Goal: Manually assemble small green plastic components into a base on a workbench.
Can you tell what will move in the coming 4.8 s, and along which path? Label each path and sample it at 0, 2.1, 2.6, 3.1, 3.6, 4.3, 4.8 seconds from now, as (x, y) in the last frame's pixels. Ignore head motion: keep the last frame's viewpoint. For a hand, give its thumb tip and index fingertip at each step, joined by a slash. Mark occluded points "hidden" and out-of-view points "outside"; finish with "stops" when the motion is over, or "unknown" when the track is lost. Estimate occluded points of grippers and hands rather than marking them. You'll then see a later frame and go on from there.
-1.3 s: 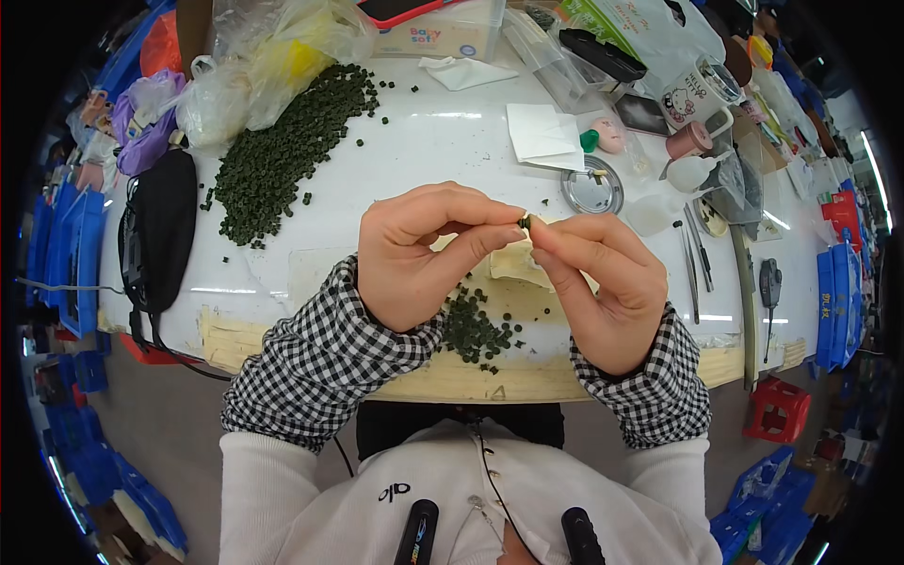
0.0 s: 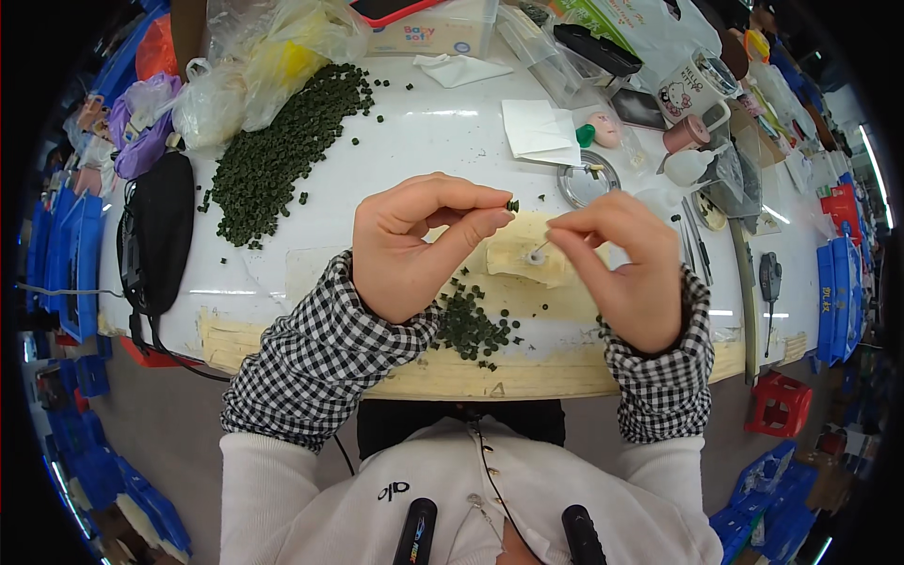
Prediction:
small dark green plastic component: (513, 206) hidden (517, 214) (515, 217) (469, 197) hidden hidden
right hand: (563, 238)/(566, 229) (554, 229)/(571, 225) (552, 244)/(552, 211) (538, 258)/(524, 214) (571, 216)/(567, 179) (615, 195)/(612, 172) (628, 296)/(630, 288)

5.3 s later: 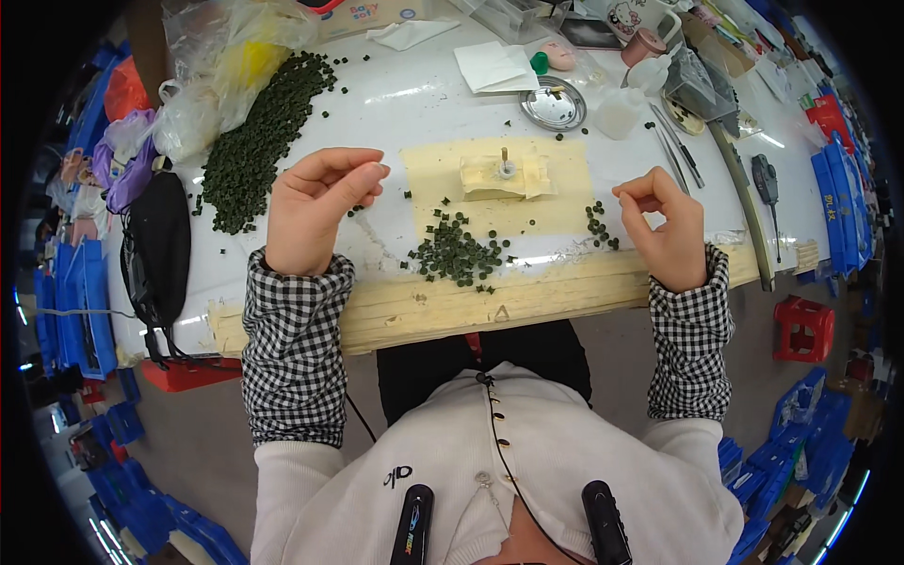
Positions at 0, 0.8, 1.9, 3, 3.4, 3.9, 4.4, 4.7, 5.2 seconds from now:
left hand: (370, 172)/(374, 156) (445, 145)/(462, 120) (454, 156)/(454, 132) (439, 144)/(449, 121) (452, 151)/(459, 129) (451, 151)/(454, 126) (444, 140)/(448, 117) stops
right hand: (622, 199)/(630, 196) (499, 135)/(481, 113) (486, 140)/(475, 124) (490, 143)/(469, 123) (493, 144)/(480, 122) (489, 140)/(477, 117) (482, 152)/(463, 121) (481, 157)/(461, 128) (483, 154)/(460, 120)

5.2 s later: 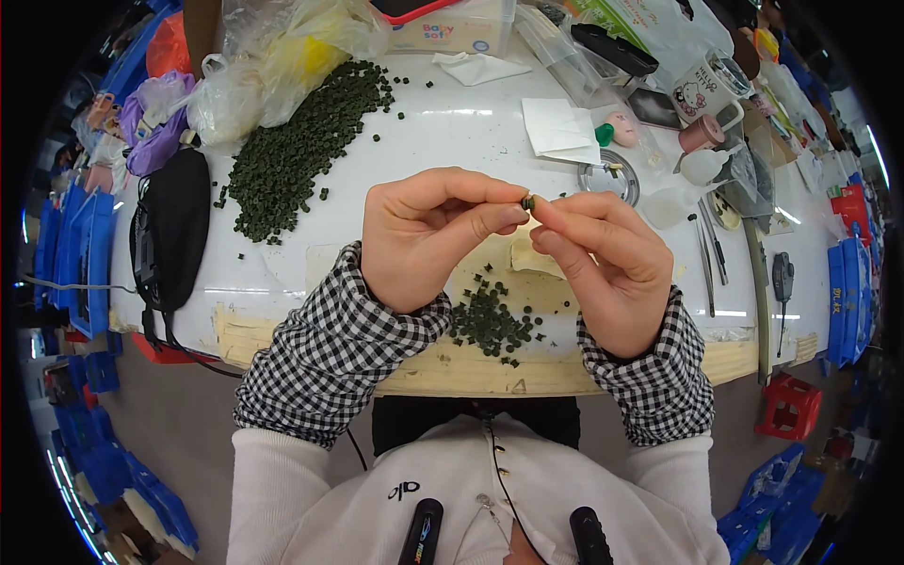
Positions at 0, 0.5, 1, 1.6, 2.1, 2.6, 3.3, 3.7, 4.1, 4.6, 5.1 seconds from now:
small dark green plastic component: (527, 203) (528, 203) (531, 212) (552, 253) (552, 254) (551, 251) (539, 236) (534, 232) (530, 220) (519, 238) hidden
thin needle applicator: hidden (560, 243) (599, 230) (583, 254) (578, 255) (581, 253) hidden hidden hidden hidden hidden
left hand: (507, 216)/(517, 194) (503, 215)/(514, 197) (508, 224)/(519, 206) (527, 259)/(543, 246) (526, 260)/(544, 244) (526, 257)/(543, 242) (524, 246)/(532, 227) (520, 243)/(529, 223) (512, 229)/(521, 210) (497, 243)/(506, 230) (448, 250)/(455, 242)
right hand: (547, 243)/(535, 206) (579, 229)/(582, 209) (614, 227)/(620, 217) (606, 243)/(605, 227) (601, 241)/(601, 230) (618, 235)/(614, 228) (553, 232)/(575, 232) (551, 234)/(572, 235) (566, 236)/(565, 218) (613, 211)/(614, 185) (626, 294)/(632, 291)

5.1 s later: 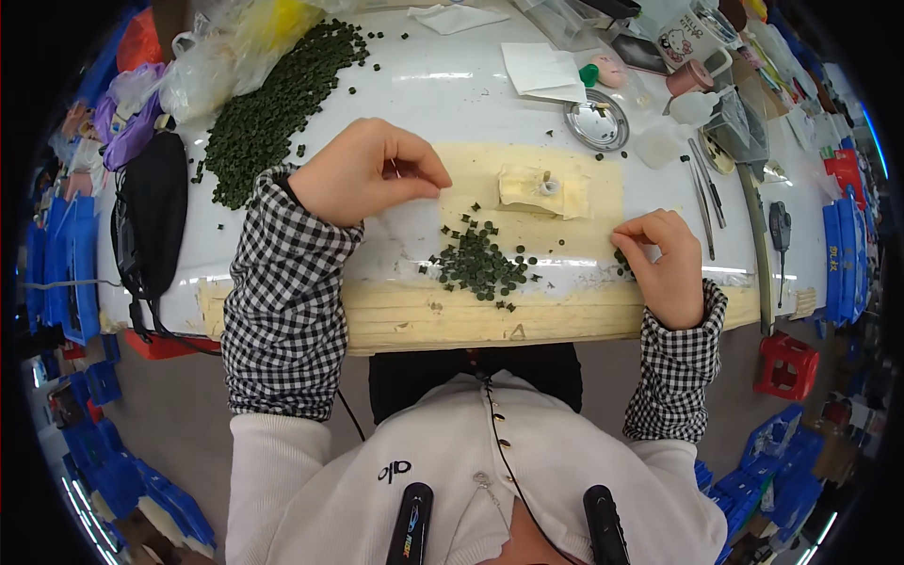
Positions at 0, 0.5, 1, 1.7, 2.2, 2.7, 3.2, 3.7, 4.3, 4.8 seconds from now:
small dark green plastic component: hidden hidden hidden hidden hidden (505, 152) (475, 151) (478, 148) (495, 160) (484, 140)
tiny dark green plastic cap: hidden hidden hidden hidden hidden hidden (526, 152) (523, 148) (502, 153) hidden
left hand: (431, 194)/(438, 186) (396, 182)/(389, 175) (409, 176)/(401, 170) (432, 133)/(428, 126) (423, 115)/(427, 102) (484, 160)/(511, 130) (457, 160)/(475, 134) (460, 159)/(474, 132) (480, 178)/(483, 153) (470, 164)/(471, 141)
right hand: (624, 237)/(630, 233) (627, 230)/(632, 224) (625, 225)/(630, 223) (622, 223)/(628, 221) (650, 232)/(652, 209) (561, 168)/(546, 142) (533, 165)/(515, 140) (531, 160)/(509, 131) (511, 169)/(495, 144) (507, 164)/(483, 128)

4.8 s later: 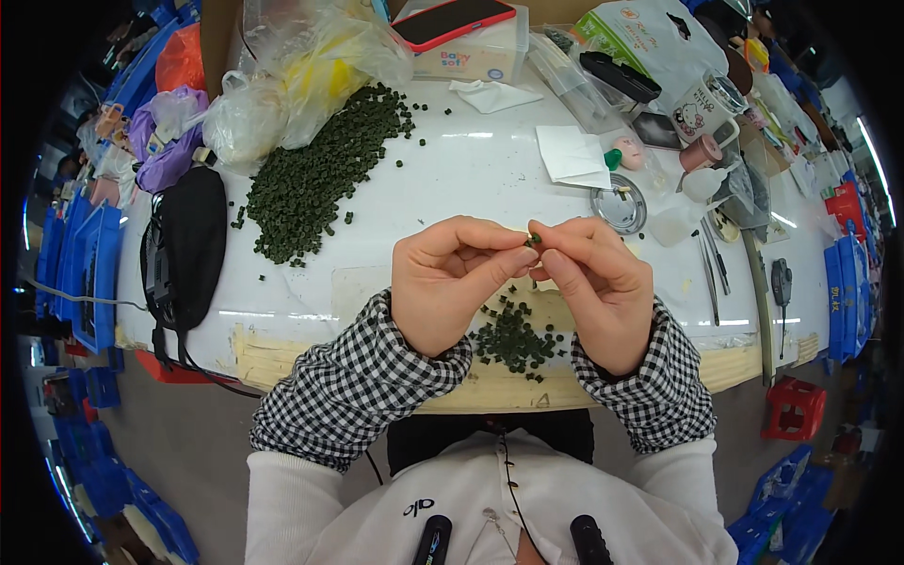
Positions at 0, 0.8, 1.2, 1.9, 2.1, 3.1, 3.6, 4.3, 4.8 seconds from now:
left hand: (520, 261)/(522, 241) (511, 249)/(517, 232) (509, 249)/(516, 226) (506, 248)/(515, 225) (507, 251)/(516, 229) (508, 255)/(515, 230) (510, 258)/(515, 234) (518, 271)/(528, 249) (517, 272)/(526, 250)
right hand: (551, 262)/(533, 229) (547, 269)/(532, 224) (552, 272)/(536, 228) (551, 272)/(529, 231) (550, 276)/(530, 234) (553, 272)/(532, 230) (550, 270)/(534, 231) (550, 269)/(549, 249) (555, 267)/(552, 246)

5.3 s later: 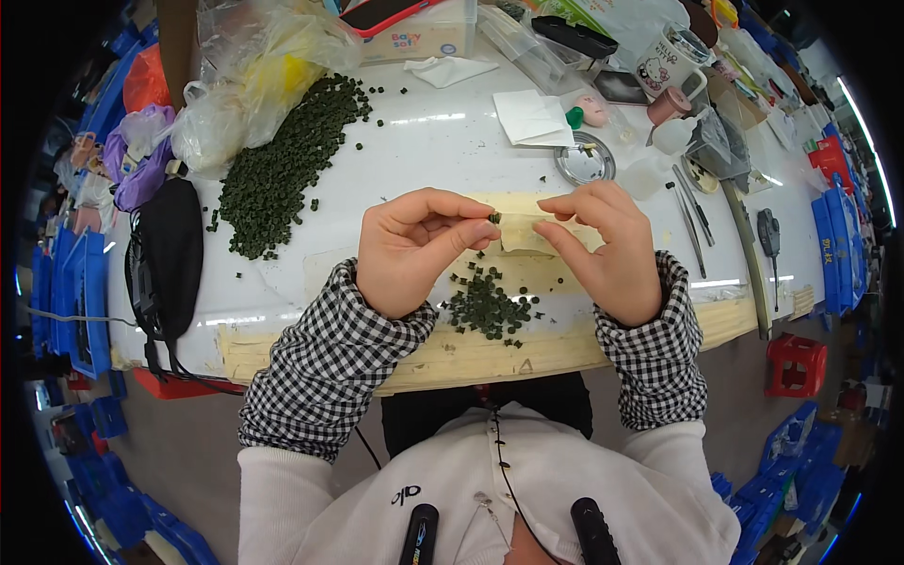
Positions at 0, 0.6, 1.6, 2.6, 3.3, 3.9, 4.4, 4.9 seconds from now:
small dark green plastic component: (494, 218) (498, 227) hidden (498, 233) (498, 237) (500, 236) (494, 227) (493, 233)
thin needle applicator: hidden (525, 221) (551, 218) hidden hidden hidden hidden hidden
right hand: (551, 226)/(556, 208) (553, 206)/(560, 195) (567, 205)/(578, 202) (516, 241)/(515, 224) (517, 245)/(516, 230) (516, 247)/(514, 225) (516, 252)/(503, 219) (514, 261)/(499, 232)

